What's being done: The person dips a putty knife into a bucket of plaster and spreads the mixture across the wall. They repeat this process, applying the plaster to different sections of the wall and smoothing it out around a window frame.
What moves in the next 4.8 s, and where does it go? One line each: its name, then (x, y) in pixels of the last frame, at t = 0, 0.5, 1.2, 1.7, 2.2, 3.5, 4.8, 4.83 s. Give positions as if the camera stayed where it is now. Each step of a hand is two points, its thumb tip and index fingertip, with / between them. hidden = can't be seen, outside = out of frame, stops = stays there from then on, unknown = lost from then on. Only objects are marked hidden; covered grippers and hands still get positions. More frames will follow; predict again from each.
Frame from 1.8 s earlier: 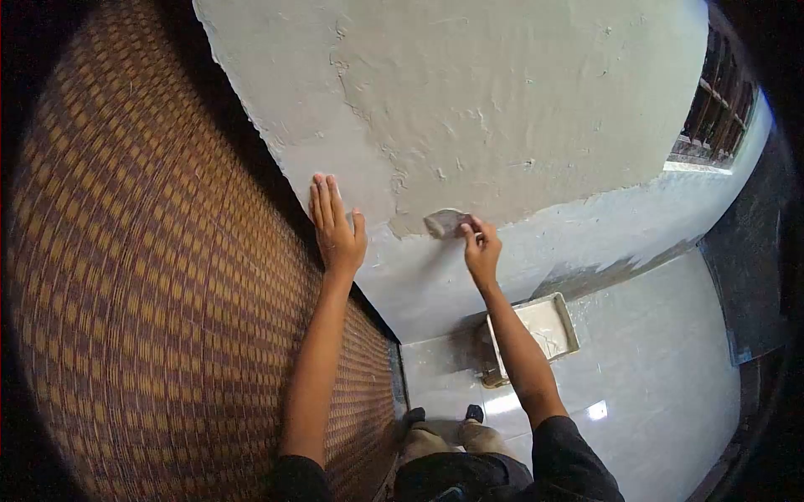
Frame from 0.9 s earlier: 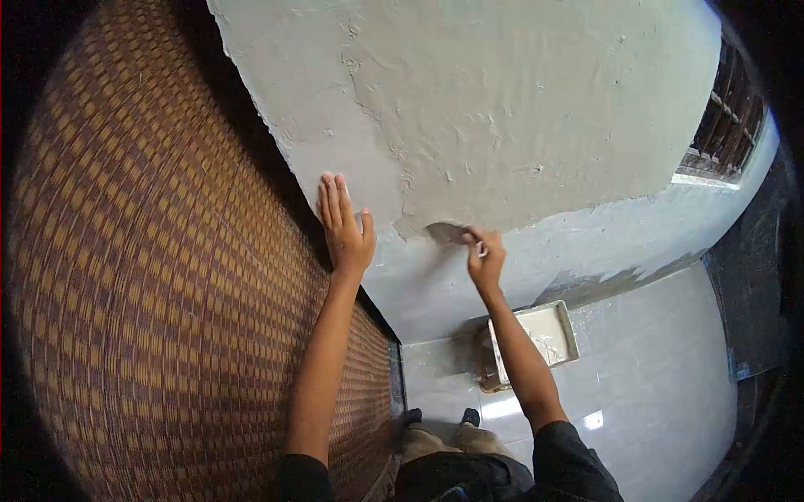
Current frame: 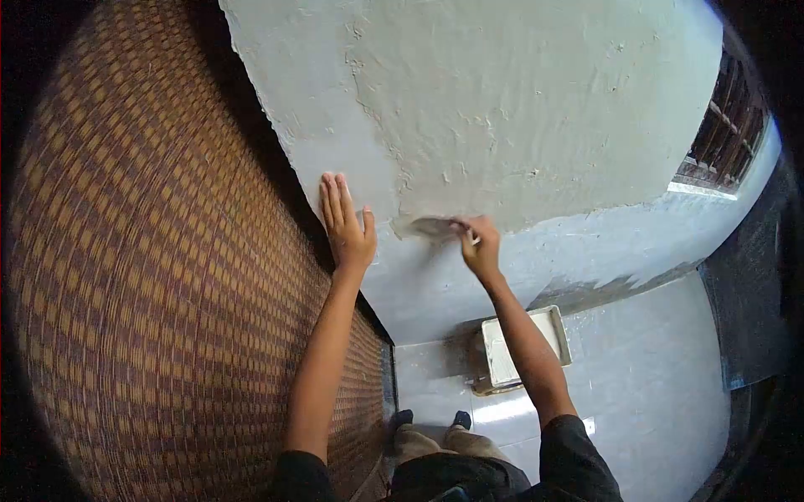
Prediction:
flat reddish plaster scraper: (436, 227) (459, 213) (481, 213) (480, 209) (473, 207) (483, 225) (556, 341) (555, 344)
right hand: (456, 227)/(457, 217) (480, 218)/(482, 210) (497, 223)/(500, 213) (501, 218)/(505, 209) (488, 217)/(492, 209) (498, 235)/(501, 228) (562, 339)/(561, 335) (561, 342)/(560, 338)

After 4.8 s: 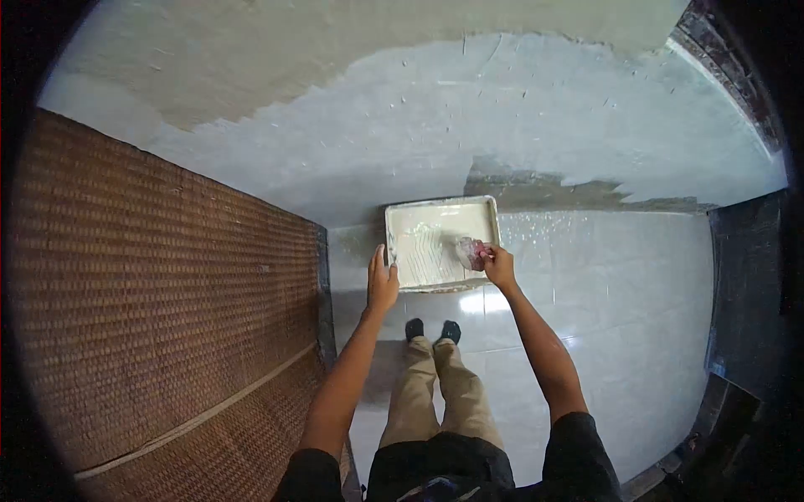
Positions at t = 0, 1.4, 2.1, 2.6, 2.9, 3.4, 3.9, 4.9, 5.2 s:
flat reddish plaster scraper: (472, 254) (469, 274) (464, 268) (459, 249) (448, 198) (546, 58) hidden hidden hidden
left hand: (393, 265)/(381, 245) (389, 297)/(380, 285) (379, 303)/(371, 292) (363, 283)/(354, 268) (342, 225)/(333, 204) (277, 116)/(260, 79) unknown
right hand: (481, 252)/(481, 246) (477, 268)/(472, 267) (465, 263)/(464, 260) (466, 239)/(460, 238) (467, 198)/(458, 190) (581, 91)/(565, 63) unknown

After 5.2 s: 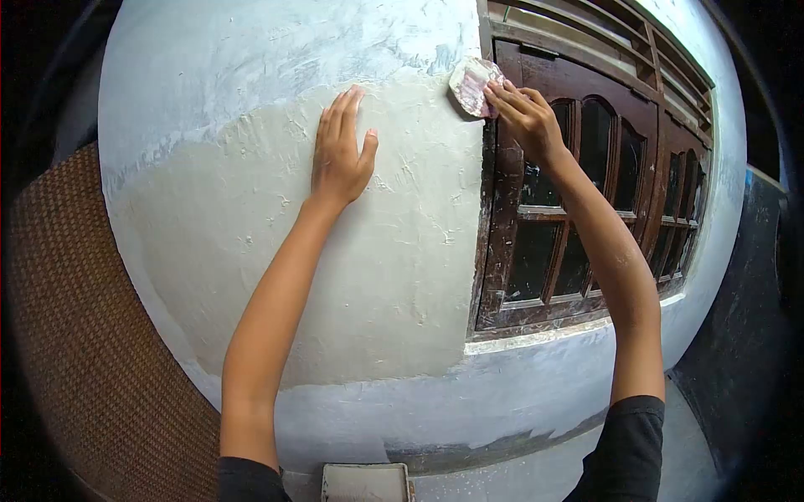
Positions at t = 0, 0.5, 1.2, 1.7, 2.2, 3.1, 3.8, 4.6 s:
flat reddish plaster scraper: (476, 87) (515, 106) (499, 69) (502, 20) (486, 17) (483, 72) (494, 22) (456, 58)
right hand: (503, 109)/(487, 89) (537, 124)/(531, 109) (516, 60)/(511, 37) (520, 15)/outside (507, 14)/outside (500, 53)/(491, 34) (513, 17)/(516, 1) (479, 39)/(466, 16)

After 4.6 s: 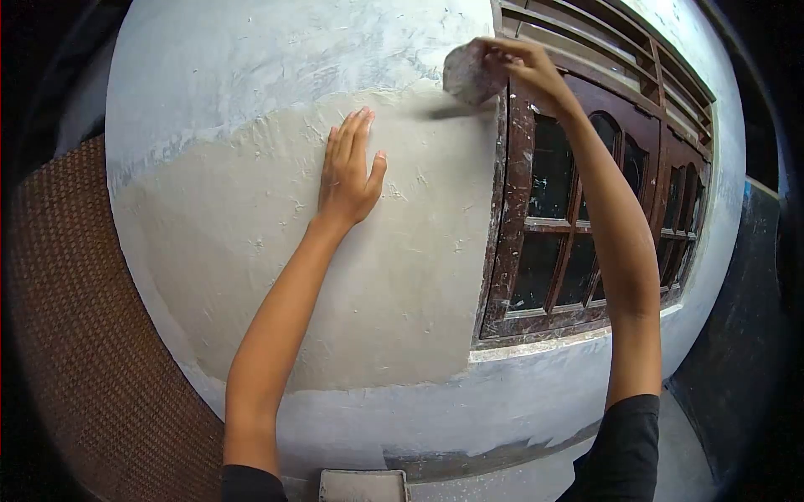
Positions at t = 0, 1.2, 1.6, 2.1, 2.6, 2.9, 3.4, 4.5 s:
flat reddish plaster scraper: (474, 73) (504, 70) (501, 70) (496, 89) (523, 70) (512, 73) hidden (389, 298)
right hand: (496, 56)/(485, 32) (523, 63)/(518, 47) (521, 63)/(516, 47) (512, 73)/(508, 57) (535, 67)/(538, 57) (524, 72)/(527, 60) unknown

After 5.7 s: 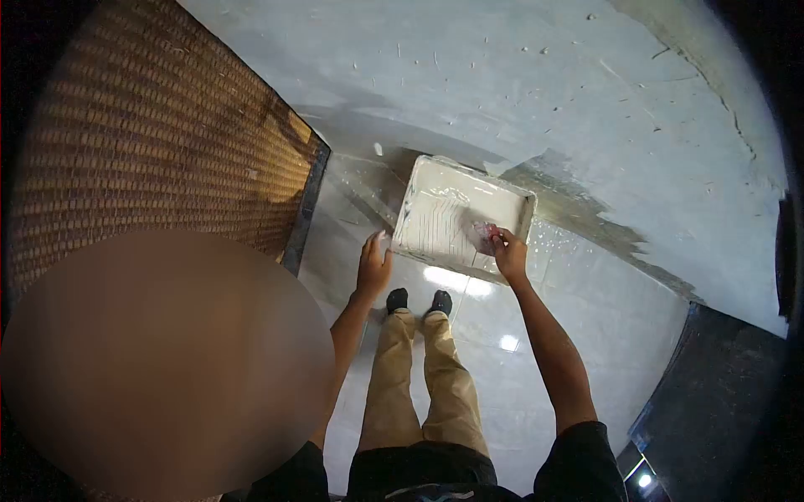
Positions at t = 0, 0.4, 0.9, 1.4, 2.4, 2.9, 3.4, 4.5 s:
flat reddish plaster scraper: (484, 237) (472, 222) (441, 257) (443, 251) (487, 227) (676, 19) hidden hidden
left hand: (389, 248)/(382, 231) (394, 252)/(382, 236) (396, 252)/(383, 238) (392, 261)/(379, 246) (374, 222)/(355, 198) unknown
right hand: (494, 236)/(494, 228) (476, 227)/(471, 220) (455, 263)/(445, 253) (450, 248)/(441, 242) (495, 225)/(487, 222) (726, 80)/(670, 6) unknown

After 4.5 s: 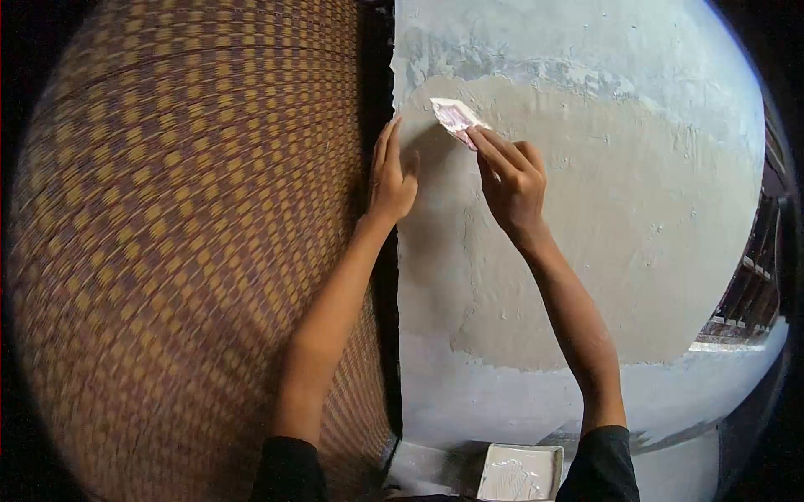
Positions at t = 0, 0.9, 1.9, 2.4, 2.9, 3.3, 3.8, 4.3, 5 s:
flat reddish plaster scraper: (460, 122) (461, 137) (472, 106) (489, 112) (521, 100) (494, 123) (512, 119) (527, 121) (510, 126)
left hand: (414, 155)/(402, 119) (410, 139)/(399, 107) (420, 146)/(414, 113) unknown
right hand: (484, 154)/(474, 131) (469, 168)/(463, 148) (490, 108)/(495, 85) (507, 105)/(519, 92) (528, 101)/(543, 92) (513, 115)/(528, 102) (526, 117)/(539, 107) stops

